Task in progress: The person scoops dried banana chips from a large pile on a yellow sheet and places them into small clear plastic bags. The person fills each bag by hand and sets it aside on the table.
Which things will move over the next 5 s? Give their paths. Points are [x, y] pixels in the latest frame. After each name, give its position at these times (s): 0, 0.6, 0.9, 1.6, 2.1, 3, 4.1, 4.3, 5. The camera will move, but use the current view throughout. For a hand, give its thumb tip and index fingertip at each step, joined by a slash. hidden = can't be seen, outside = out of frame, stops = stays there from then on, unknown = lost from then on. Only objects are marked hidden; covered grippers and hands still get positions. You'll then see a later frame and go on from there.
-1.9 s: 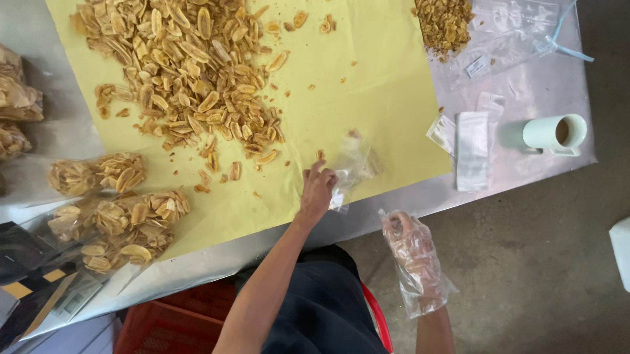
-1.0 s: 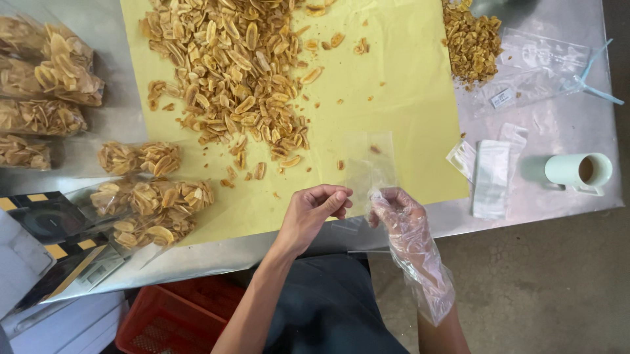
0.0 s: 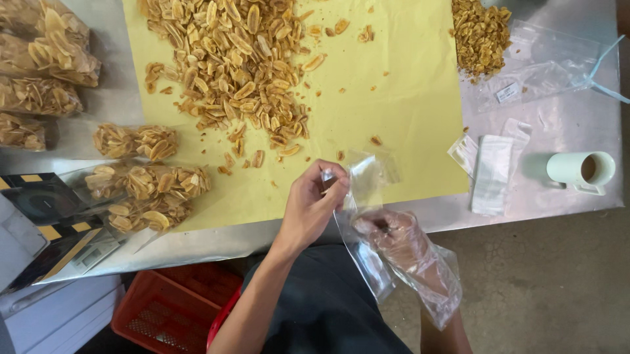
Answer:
small clear plastic bag: [360, 239] [366, 218] [360, 201] [328, 153] [345, 156] [391, 146] [251, 164] [220, 159] [245, 181]
left hand: [348, 182]/[346, 178] [355, 201]/[349, 184] [349, 206]/[352, 195] [339, 204]/[343, 163] [353, 191]/[349, 167] [382, 232]/[392, 225] [237, 206]/[235, 199] [222, 200]/[221, 193] [251, 213]/[254, 199]
right hand: [358, 220]/[359, 217] [377, 200]/[374, 195] [383, 205]/[381, 202] [355, 201]/[351, 175] [351, 188]/[352, 174] [377, 158]/[395, 134] [258, 203]/[257, 197] [301, 146]/[316, 139] [249, 83]/[249, 43]

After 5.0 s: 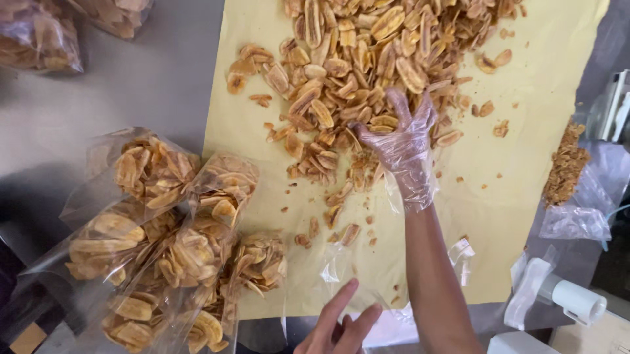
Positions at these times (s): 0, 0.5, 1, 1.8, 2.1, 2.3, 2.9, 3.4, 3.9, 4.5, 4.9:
small clear plastic bag: [341, 270] [362, 228] [414, 226] [427, 235] [378, 219] [373, 219] [372, 211] [384, 197] [376, 209] [367, 203] [367, 199]
handful of banana chips: [392, 118] [426, 165] [556, 251] [465, 246] hidden hidden hidden hidden hidden hidden hidden
handful of banana chips: hidden hidden hidden hidden hidden hidden hidden [498, 208] [412, 204] hidden hidden
left hand: [350, 322]/[370, 312] [389, 266]/[397, 225] [436, 264]/[449, 207] [431, 263]/[443, 199] [386, 258]/[391, 219] [388, 255]/[385, 211] [403, 255]/[397, 206] [403, 223]/[405, 176] [387, 241]/[386, 185] [375, 229]/[370, 190] [385, 221]/[379, 185]
right hand: [357, 132]/[391, 92] [405, 159]/[416, 153] [623, 256]/[609, 223] [454, 272]/[497, 249] [454, 232]/[503, 189] [373, 228]/[413, 191] [372, 184]/[378, 169] [529, 206]/[532, 196] [404, 243]/[427, 219] [435, 120]/[482, 101] [372, 135]/[409, 85]

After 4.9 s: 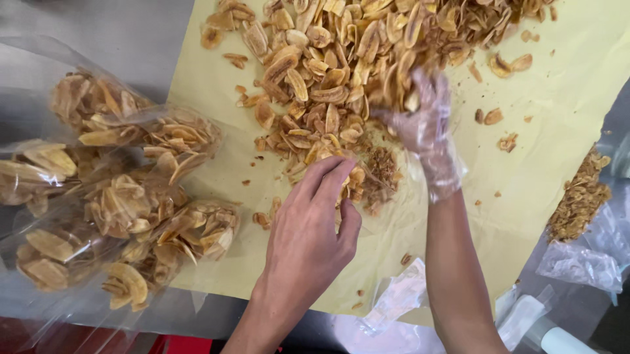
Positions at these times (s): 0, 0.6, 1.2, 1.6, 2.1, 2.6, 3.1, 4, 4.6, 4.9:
small clear plastic bag: [333, 172] [344, 171] [343, 178] [336, 176] [325, 197] [340, 223] [287, 288] [288, 292] outside [40, 75]
handful of banana chips: [399, 90] [491, 191] [375, 190] hidden hidden hidden hidden hidden hidden hidden
left hand: [348, 201]/[350, 157] [353, 215]/[362, 154] [351, 215]/[356, 151] [336, 220]/[338, 157] [337, 245]/[338, 182] [346, 265]/[351, 201] [283, 336]/[295, 305] [257, 318]/[294, 279] unknown
right hand: [365, 111]/[414, 57] [466, 167]/[499, 168] [388, 213]/[395, 218] [370, 196]/[426, 163] [398, 171]/[406, 161] [424, 218]/[448, 194] [435, 290]/[451, 274] [402, 349]/[420, 328] [396, 347]/[411, 325] [394, 346]/[407, 324]

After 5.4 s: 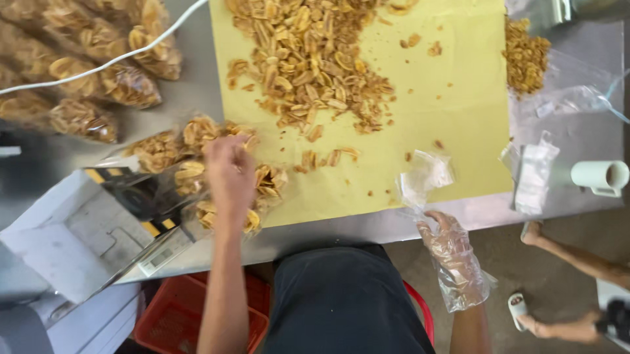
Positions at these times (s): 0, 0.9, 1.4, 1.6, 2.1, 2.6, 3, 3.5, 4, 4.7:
small clear plastic bag: hidden [415, 173] [453, 164] [460, 191] [450, 209] [453, 226] [459, 224] [461, 221] [490, 214] [444, 156]
left hand: [242, 154]/[244, 140] [407, 193]/[406, 163] [432, 174]/[427, 173] [453, 172]/[456, 180] [446, 193]/[445, 189] [446, 200]/[447, 206] [457, 202]/[454, 205] [458, 184]/[456, 183] [480, 193]/[476, 178] [443, 188]/[464, 155]
right hand: [420, 224]/[429, 212] [472, 221]/[479, 214] [458, 181]/[458, 174] [471, 175]/[466, 175] [463, 200]/[462, 195] [463, 205]/[458, 199] [467, 203]/[465, 198] [460, 211]/[458, 204] [492, 194]/[496, 179] [504, 202]/[507, 186]

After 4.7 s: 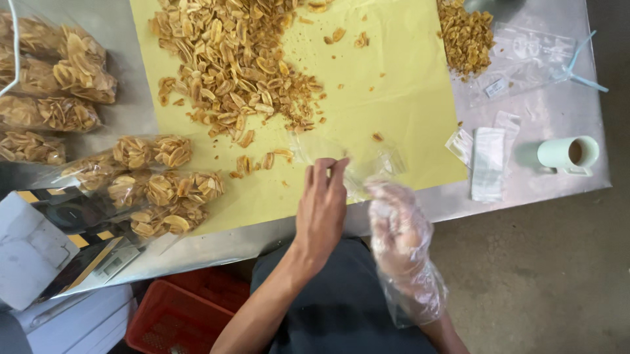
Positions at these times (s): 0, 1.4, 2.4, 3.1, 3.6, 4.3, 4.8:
small clear plastic bag: [330, 162] [356, 122] [417, 116] [362, 173] [278, 193] [282, 180] [273, 184]
left hand: [335, 193]/[348, 160] [376, 194]/[380, 185] [433, 203]/[448, 199] [336, 182]/[331, 173] [268, 226]/[266, 213] [294, 217]/[288, 209] [283, 210]/[278, 211]
right hand: [370, 205]/[370, 188] [385, 173]/[379, 151] [435, 152]/[433, 128] [354, 196]/[351, 181] [297, 226]/[282, 214] [227, 90]/[213, 79] outside

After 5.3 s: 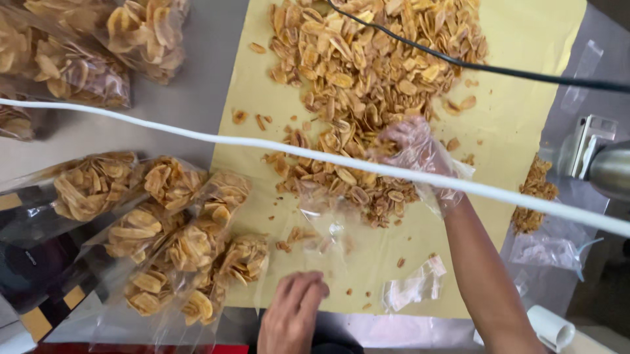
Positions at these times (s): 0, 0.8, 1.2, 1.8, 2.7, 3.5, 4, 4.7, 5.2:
small clear plastic bag: [327, 231] [344, 229] [346, 227] [365, 234] [355, 232] [368, 219] [380, 222] [356, 217] [370, 217]
handful of banana chips: hidden hidden hidden hidden [378, 178] [439, 232] [412, 233] hidden hidden
left hand: [313, 303]/[324, 285] [340, 270]/[350, 262] [336, 265]/[357, 249] [347, 260]/[365, 246] [353, 256]/[366, 223] [375, 239]/[388, 202] [379, 241]/[386, 202] [358, 238]/[363, 200] [376, 240]/[382, 202]
right hand: [380, 153]/[376, 143] [375, 252]/[396, 221] [370, 267]/[388, 231] [382, 272]/[389, 235] [363, 200]/[376, 162] [420, 237]/[429, 214] [407, 251]/[412, 218] [355, 194]/[389, 165] [424, 208]/[437, 193]

